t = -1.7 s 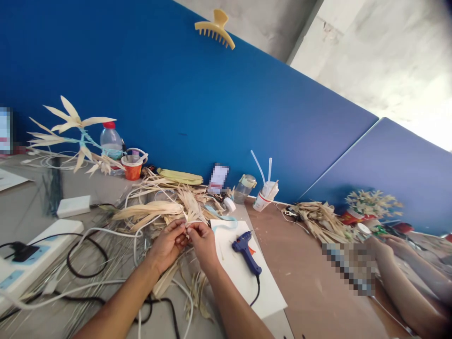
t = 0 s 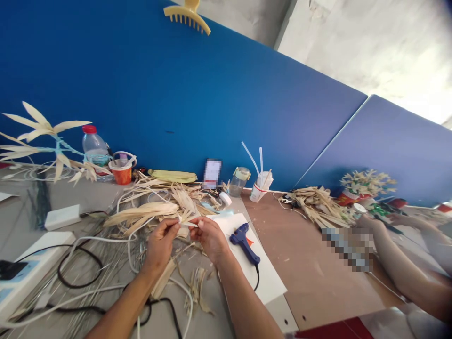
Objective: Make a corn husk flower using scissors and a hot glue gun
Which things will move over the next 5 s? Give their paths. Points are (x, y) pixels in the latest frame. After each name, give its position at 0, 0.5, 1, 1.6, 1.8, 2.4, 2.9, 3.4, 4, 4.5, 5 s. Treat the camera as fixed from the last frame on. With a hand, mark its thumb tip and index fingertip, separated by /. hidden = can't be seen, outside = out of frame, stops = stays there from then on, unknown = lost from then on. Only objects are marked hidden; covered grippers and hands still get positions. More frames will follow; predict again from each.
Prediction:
small corn husk flower: (185, 224) (188, 225) (189, 225) (190, 220) (190, 220) (193, 220) (190, 218) (194, 221) (193, 223) (188, 219) (176, 214)
left hand: (181, 225)/(178, 222) (184, 227)/(180, 226) (184, 227)/(181, 226) (184, 224)/(180, 219) (184, 224)/(180, 218) (188, 226)/(182, 217) (186, 225)/(181, 216) (188, 226)/(183, 218) (191, 229)/(191, 225) (189, 228)/(187, 229) (182, 224)/(179, 225)
right hand: (198, 222)/(192, 222) (193, 222)/(196, 225) (198, 219)/(201, 225) (186, 229)/(187, 226) (187, 227)/(186, 225) (186, 229)/(188, 228) (187, 232)/(189, 226) (187, 228)/(190, 225) (187, 230)/(187, 228) (189, 233)/(189, 217) (207, 215)/(205, 217)

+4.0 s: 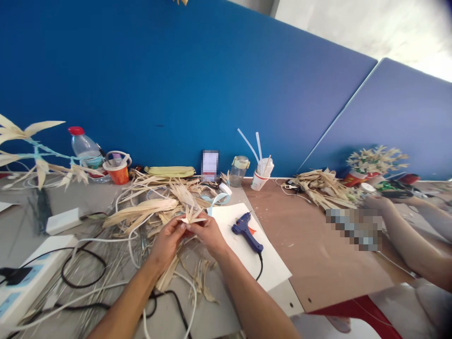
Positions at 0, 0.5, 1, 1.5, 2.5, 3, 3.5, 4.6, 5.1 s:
small corn husk flower: (191, 218) (186, 215) (173, 210) (172, 215) (187, 223) (178, 216) (168, 207) (157, 207) (167, 207)
left hand: (189, 224)/(189, 220) (187, 223)/(186, 224) (180, 219)/(177, 221) (180, 220)/(178, 220) (187, 226)/(190, 225) (184, 222)/(182, 224) (174, 216)/(171, 215) (164, 213)/(164, 213) (172, 216)/(172, 217)
right hand: (185, 226)/(185, 224) (188, 228)/(187, 212) (204, 209)/(203, 211) (222, 202)/(218, 216) (192, 217)/(195, 223) (198, 213)/(200, 225) (213, 208)/(212, 207) (181, 233)/(175, 222) unknown

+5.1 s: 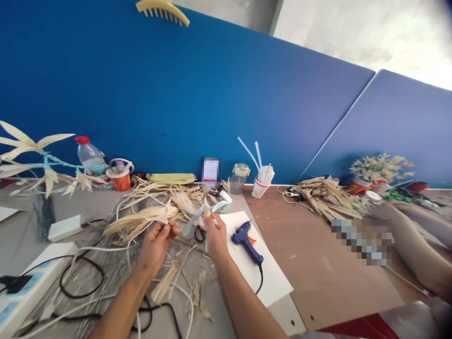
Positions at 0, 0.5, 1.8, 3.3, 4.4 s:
small corn husk flower: (166, 216) (181, 226) (178, 221) (166, 215) (160, 216)
light blue tape strip: (186, 225) (194, 224) (187, 230) (185, 227) (185, 213)
left hand: (171, 225)/(171, 226) (186, 236)/(188, 237) (182, 230)/(177, 229) (173, 226)/(170, 227) (168, 225)/(168, 226)

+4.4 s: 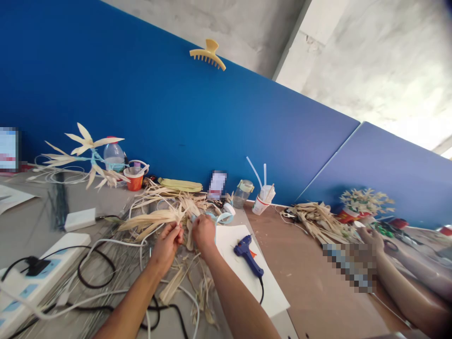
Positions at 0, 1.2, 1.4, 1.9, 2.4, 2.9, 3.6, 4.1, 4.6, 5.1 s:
small corn husk flower: (177, 217) (195, 223) (196, 223) (195, 225) (185, 217) (183, 215) (196, 223) (199, 224) stops
light blue tape strip: (193, 218) (195, 232) (196, 234) (196, 237) (197, 233) (188, 232) (196, 235) (199, 237) (198, 236) (200, 240)
left hand: (184, 226)/(182, 228) (195, 236)/(192, 228) (194, 237)/(193, 230) (195, 235)/(192, 233) (189, 227)/(184, 227) (185, 226)/(179, 224) (196, 234)/(193, 229) (197, 238)/(194, 230) (197, 235)/(193, 230) (200, 238)/(197, 233)
right hand: (200, 221)/(198, 222) (200, 233)/(195, 235) (200, 234)/(196, 236) (198, 235)/(195, 238) (209, 238)/(210, 241) (220, 224)/(217, 224) (197, 234)/(197, 238) (202, 234)/(199, 236) stops

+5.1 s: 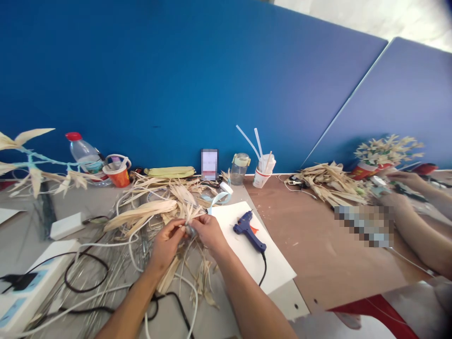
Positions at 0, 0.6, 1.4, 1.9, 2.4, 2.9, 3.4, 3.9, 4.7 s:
blue hot glue gun: (248, 229) (248, 229) (248, 229) (245, 226) (245, 211) (188, 229) (188, 232) stops
small corn husk flower: (189, 215) (174, 210) (165, 208) (165, 208) (167, 211) (165, 212) (168, 210) stops
light blue tape strip: (190, 229) (186, 229) (176, 223) (174, 223) (176, 224) (171, 222) stops
left hand: (188, 227)/(187, 222) (178, 220)/(173, 218) (169, 218)/(164, 215) (170, 220)/(165, 217) (173, 222)/(167, 218) (171, 222)/(166, 217) (173, 222)/(169, 217) stops
right hand: (189, 222)/(189, 226) (187, 228)/(188, 230) (233, 210)/(233, 215) (247, 236)/(250, 232) (235, 227)/(233, 218) (186, 245)/(187, 237) (187, 245)/(191, 243) stops

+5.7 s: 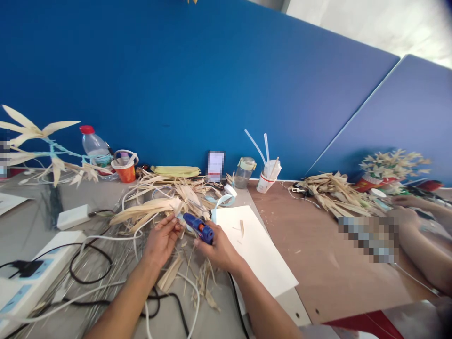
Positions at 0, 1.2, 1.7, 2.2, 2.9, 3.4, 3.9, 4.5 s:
blue hot glue gun: (199, 228) (247, 229) stops
small corn husk flower: (177, 207) (181, 209) (194, 216) (197, 211) (190, 215) (186, 215) (185, 215) (181, 217)
light blue tape strip: (181, 219) (184, 221) (188, 227) hidden hidden (187, 226) stops
left hand: (178, 220)/(176, 214) (181, 221)/(177, 217) (183, 223)/(188, 220) (186, 227)/(193, 219) (191, 224)/(192, 218) (188, 222)/(185, 219) (187, 223)/(186, 218) (183, 221)/(183, 219)
right hand: (196, 241)/(202, 242) (206, 221)/(202, 214) (187, 222)/(188, 224) unknown

